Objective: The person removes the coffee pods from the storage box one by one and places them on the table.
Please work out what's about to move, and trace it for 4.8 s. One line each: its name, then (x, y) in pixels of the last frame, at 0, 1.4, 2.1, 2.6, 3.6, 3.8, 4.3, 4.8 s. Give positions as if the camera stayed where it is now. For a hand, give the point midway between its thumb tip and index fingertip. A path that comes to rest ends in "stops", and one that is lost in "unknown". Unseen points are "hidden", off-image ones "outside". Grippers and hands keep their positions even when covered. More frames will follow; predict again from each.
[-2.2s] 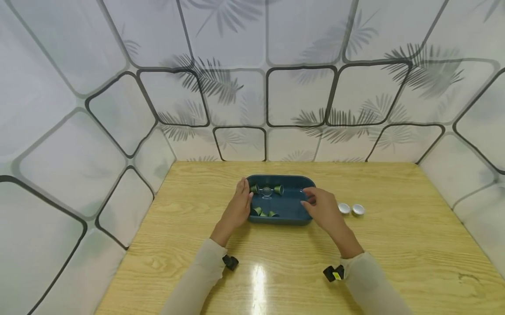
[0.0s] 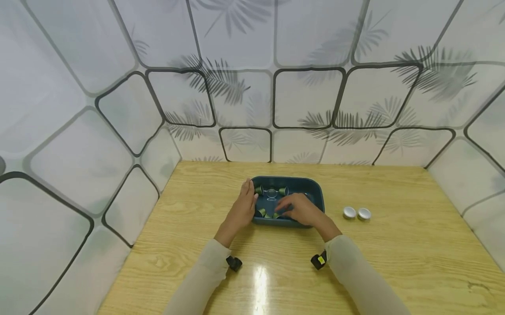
green coffee pod with silver lid: (276, 215) (283, 211) (286, 210) (287, 209) (289, 206) (289, 205) (292, 200) (303, 204)
right hand: (278, 213) (279, 210) (287, 207) (285, 211) (285, 205) (285, 203) (291, 200) (301, 205)

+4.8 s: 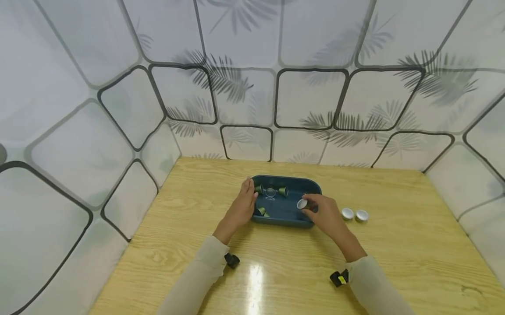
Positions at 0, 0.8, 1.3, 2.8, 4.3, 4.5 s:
green coffee pod with silver lid: (302, 204) (313, 206) (319, 208) (355, 214) (376, 212) (378, 212)
right hand: (301, 204) (312, 207) (319, 209) (354, 214) (373, 212) (375, 212)

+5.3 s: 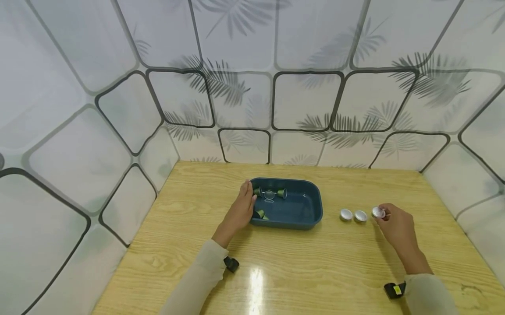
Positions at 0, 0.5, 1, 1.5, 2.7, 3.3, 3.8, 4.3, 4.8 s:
right hand: (376, 213) (374, 216) (375, 217) (375, 216) (375, 216) (378, 215) (374, 213) (357, 201) (332, 202)

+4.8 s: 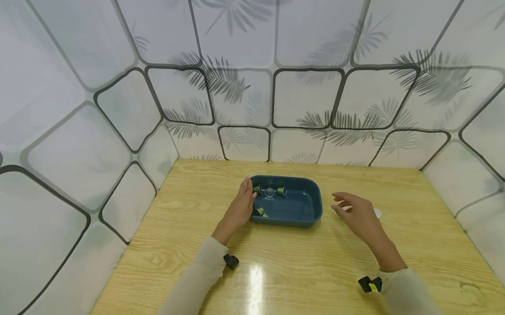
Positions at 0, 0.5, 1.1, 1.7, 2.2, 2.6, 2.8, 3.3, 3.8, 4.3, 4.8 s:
right hand: (331, 200) (311, 201) (295, 206) (283, 210) (276, 211) (272, 211) (271, 212) (268, 214) stops

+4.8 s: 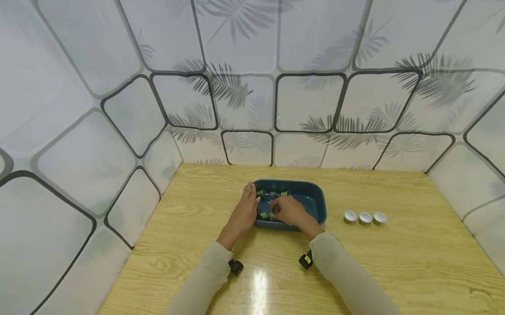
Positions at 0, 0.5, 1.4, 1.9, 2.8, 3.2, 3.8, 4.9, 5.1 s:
green coffee pod with silver lid: (272, 215) (273, 212) (277, 210) (281, 210) (290, 208) (296, 206) (308, 202) (323, 206) (327, 205)
right hand: (269, 215) (270, 211) (276, 211) (279, 209) (288, 208) (294, 207) (307, 203) (320, 206) (325, 207)

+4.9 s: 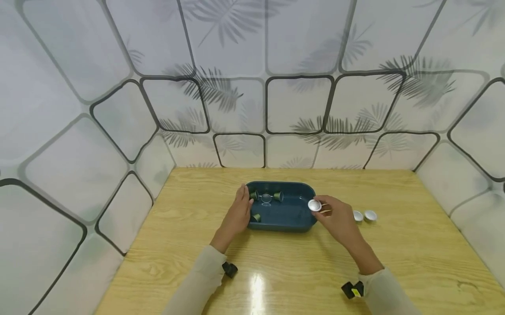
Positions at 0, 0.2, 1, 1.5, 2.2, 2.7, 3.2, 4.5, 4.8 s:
green coffee pod with silver lid: (315, 206) (318, 205) (336, 210) (347, 209) (361, 212) (371, 213) (380, 213) (387, 217) (385, 216)
right hand: (312, 206) (317, 206) (334, 210) (345, 209) (359, 212) (368, 213) (377, 213) (386, 217) (384, 217)

